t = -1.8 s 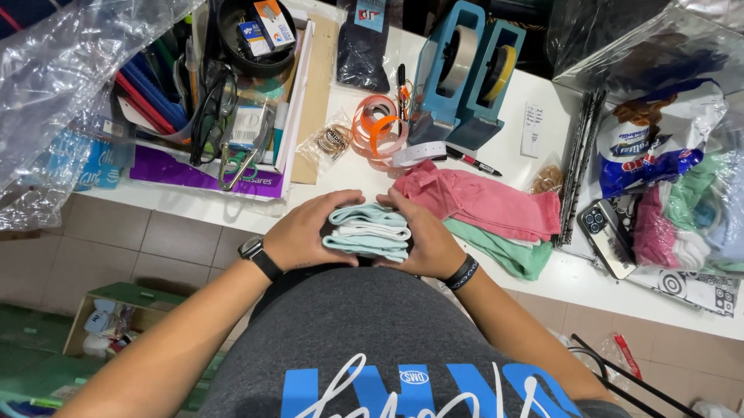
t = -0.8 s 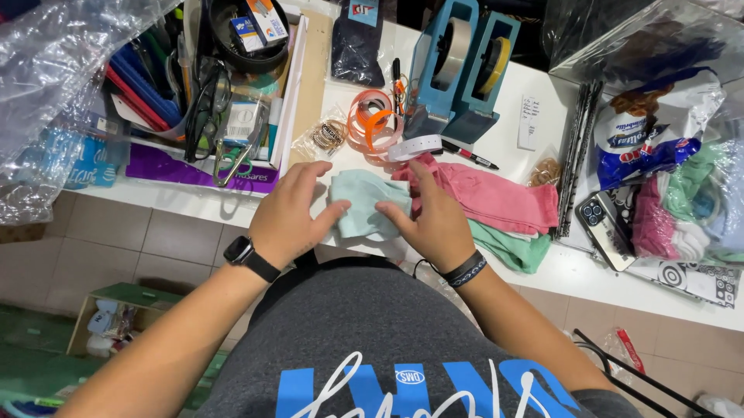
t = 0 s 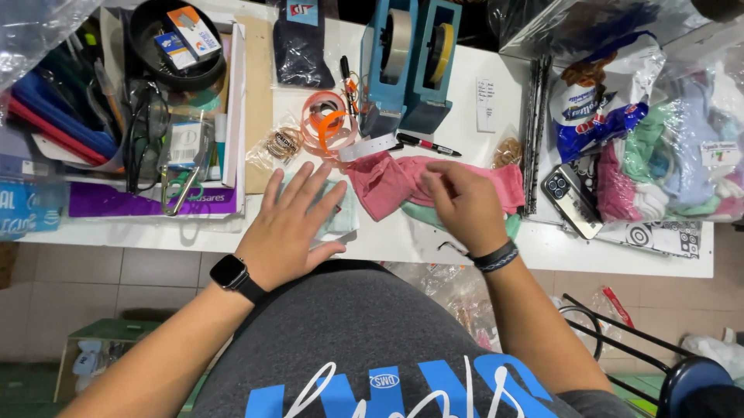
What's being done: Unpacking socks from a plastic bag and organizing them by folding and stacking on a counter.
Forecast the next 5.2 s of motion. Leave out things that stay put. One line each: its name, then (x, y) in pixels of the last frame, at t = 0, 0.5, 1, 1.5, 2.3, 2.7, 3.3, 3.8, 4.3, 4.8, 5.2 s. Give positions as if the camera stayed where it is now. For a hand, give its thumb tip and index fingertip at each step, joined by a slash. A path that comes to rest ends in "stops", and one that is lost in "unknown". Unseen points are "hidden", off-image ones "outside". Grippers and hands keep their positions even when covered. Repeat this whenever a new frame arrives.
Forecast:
stack of folded mint and white socks: (331, 209) (300, 199) stops
pair of white socks: (490, 220) (490, 220) (490, 220) (490, 220) (469, 208) (505, 217) (593, 210) (464, 220) (433, 214) (373, 206) (322, 225)
pair of pink socks: (471, 186) (471, 186) (455, 182) (457, 191) (469, 152) (471, 124) (459, 182) stops
left hand: (340, 247)/(346, 185) (354, 244)/(364, 195) (442, 227)/(464, 199) (476, 209)/(474, 191) (478, 158)/(476, 160) (493, 159)/(489, 148) (506, 198)/(512, 220) (463, 218)/(468, 199) (429, 226)/(444, 193) (338, 194)/(373, 194) (310, 224)/(296, 188)
right hand: (424, 178)/(425, 168) (421, 189)/(432, 164) (457, 203)/(460, 183) (501, 236)/(505, 217) (503, 224)/(501, 219) (548, 237)/(548, 228) (596, 248)/(600, 229) (486, 275)/(474, 258) (442, 201)/(459, 167) (365, 208)/(377, 206) (322, 237)/(324, 215)

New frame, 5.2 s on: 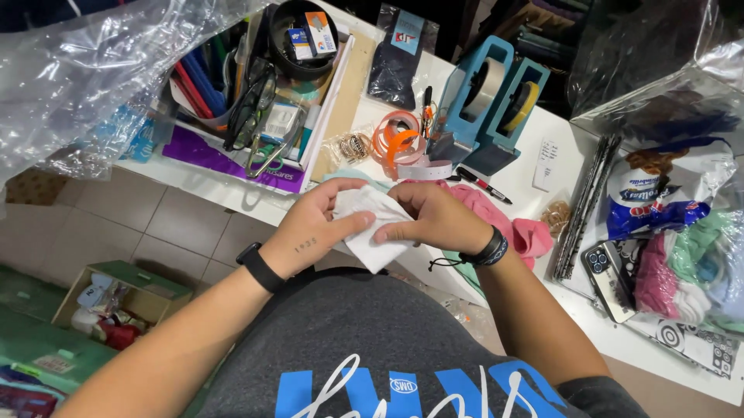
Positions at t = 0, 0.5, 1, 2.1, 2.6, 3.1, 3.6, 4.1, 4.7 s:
pair of white socks: (372, 224) (361, 208) (345, 204) (363, 204) stops
pair of pink socks: (502, 223) (502, 223) (502, 223) (493, 230) (492, 232) (490, 230) (509, 239) (503, 246) (502, 244)
left hand: (369, 217)/(361, 184) (344, 196)/(336, 190) (342, 191)/(328, 177) (480, 281)/(483, 268) (500, 295)/(502, 282) (497, 293)/(498, 279) (523, 258)/(506, 266) (493, 234)/(483, 232) (499, 265)/(486, 260)
right hand: (374, 234)/(379, 215) (377, 196)/(380, 175) (350, 226)/(345, 189) (536, 259)/(531, 214) (536, 271)/(526, 236) (536, 277)/(536, 250) (559, 278)/(555, 269) (505, 301)/(523, 269) (548, 260)/(552, 250)

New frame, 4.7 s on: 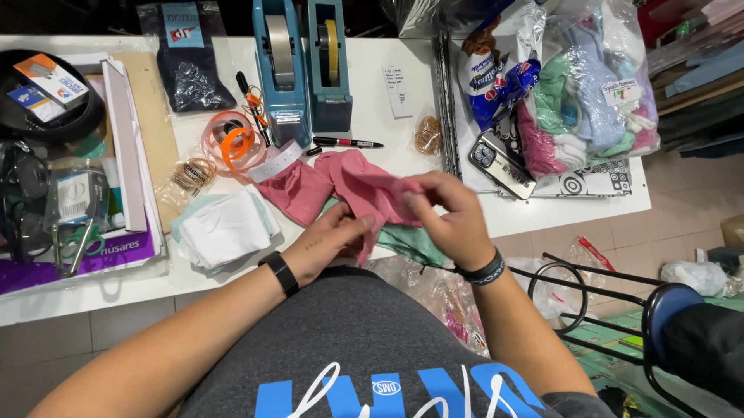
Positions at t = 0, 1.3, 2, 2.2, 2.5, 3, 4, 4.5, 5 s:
pair of pink socks: (372, 195) (379, 189) (371, 204) (370, 200) (370, 201) (369, 200) (361, 137) (352, 144) (326, 146)
left hand: (375, 218)/(371, 216) (369, 191)/(390, 208) (370, 161)/(382, 165) (374, 152)/(384, 159) (364, 137)/(378, 157) (387, 157)/(394, 163) (328, 83)/(367, 73) (310, 72)/(370, 60) (252, 62)/(321, 27)
right hand: (403, 193)/(400, 183) (387, 233)/(376, 215) (372, 257)/(365, 229) (394, 179)/(400, 155) (387, 174)/(389, 157) (374, 161)/(385, 132) (390, 183)/(397, 190) (367, 205)/(366, 202) (347, 221)/(345, 212)

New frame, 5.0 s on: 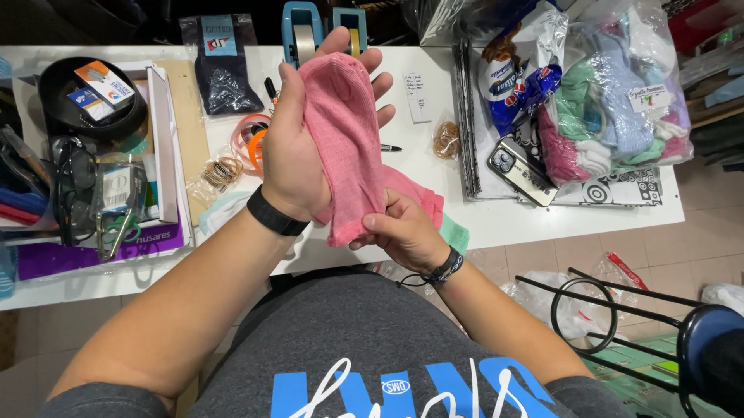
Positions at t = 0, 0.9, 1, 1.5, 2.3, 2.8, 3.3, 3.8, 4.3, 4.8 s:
pair of pink socks: (345, 145) (370, 190) (358, 193) (320, 218) (238, 227) (230, 217) (235, 221) (255, 219) (260, 205) (261, 218)
pink ankle sock: (416, 197) (416, 197) (416, 197) (416, 197) (416, 197) (416, 197) (416, 197) (416, 197) (416, 197) (383, 184)
left hand: (281, 67)/(344, 36) (340, 167)/(347, 146) (348, 173)/(359, 156) (305, 203)/(316, 193) (239, 227)/(244, 209) (210, 231)/(211, 218) (222, 238)/(196, 235) (260, 230)/(258, 192) (270, 229)/(262, 184) (291, 229)/(276, 181)
right hand: (364, 220)/(362, 212) (391, 198)/(411, 155) (370, 201)/(388, 156) (347, 218)/(356, 187) (252, 224)/(253, 190) (256, 213)/(245, 179) (258, 217)/(254, 179) (258, 206)/(259, 180) (380, 176)/(378, 169) (404, 206)/(441, 194)

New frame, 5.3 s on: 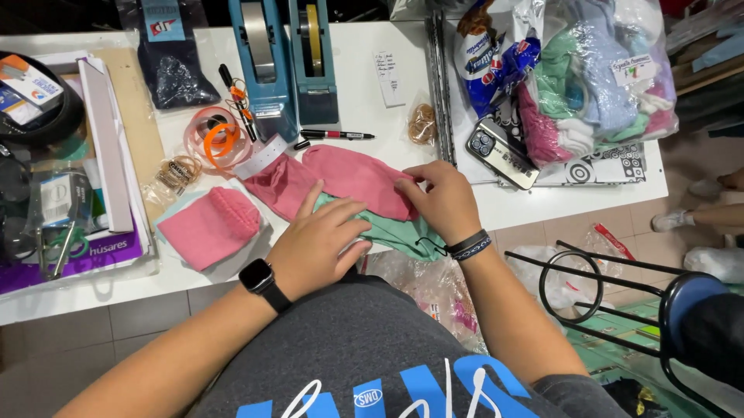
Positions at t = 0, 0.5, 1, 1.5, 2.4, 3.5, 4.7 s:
pink ankle sock: (360, 180) (382, 176) (395, 173) (399, 170) (408, 166) (384, 172) (359, 120)
left hand: (368, 245)/(368, 227) (395, 222)/(396, 208) (409, 216)/(410, 202) (420, 205)/(418, 200) (423, 180)/(428, 169) (328, 146)/(405, 151) (363, 176)/(378, 175)
right hand: (400, 180)/(404, 173) (416, 182)/(412, 175) (428, 177)/(418, 170) (431, 175)/(427, 161) (429, 192)/(430, 180) (377, 231)/(370, 214) (399, 119)/(390, 112)

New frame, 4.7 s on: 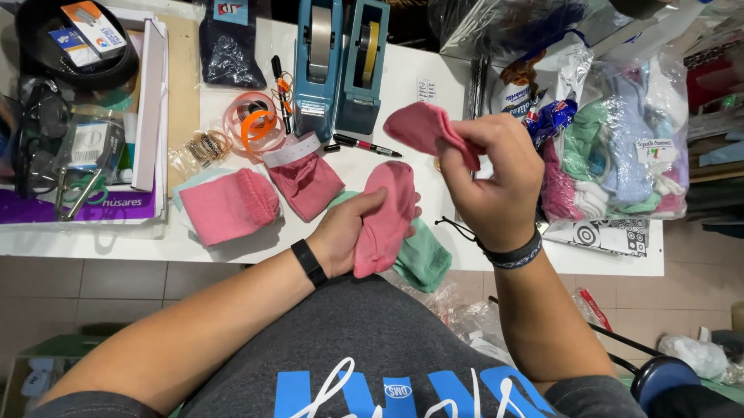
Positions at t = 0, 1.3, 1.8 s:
pink ankle sock: (430, 130) (390, 215) (436, 174)
pink ankle sock: (384, 218) (387, 232) (397, 231)
left hand: (389, 187)/(400, 190) (380, 160)/(399, 193) (387, 183)/(414, 194)
right hand: (444, 141)/(440, 133) (384, 274)/(375, 224) (448, 182)/(437, 168)

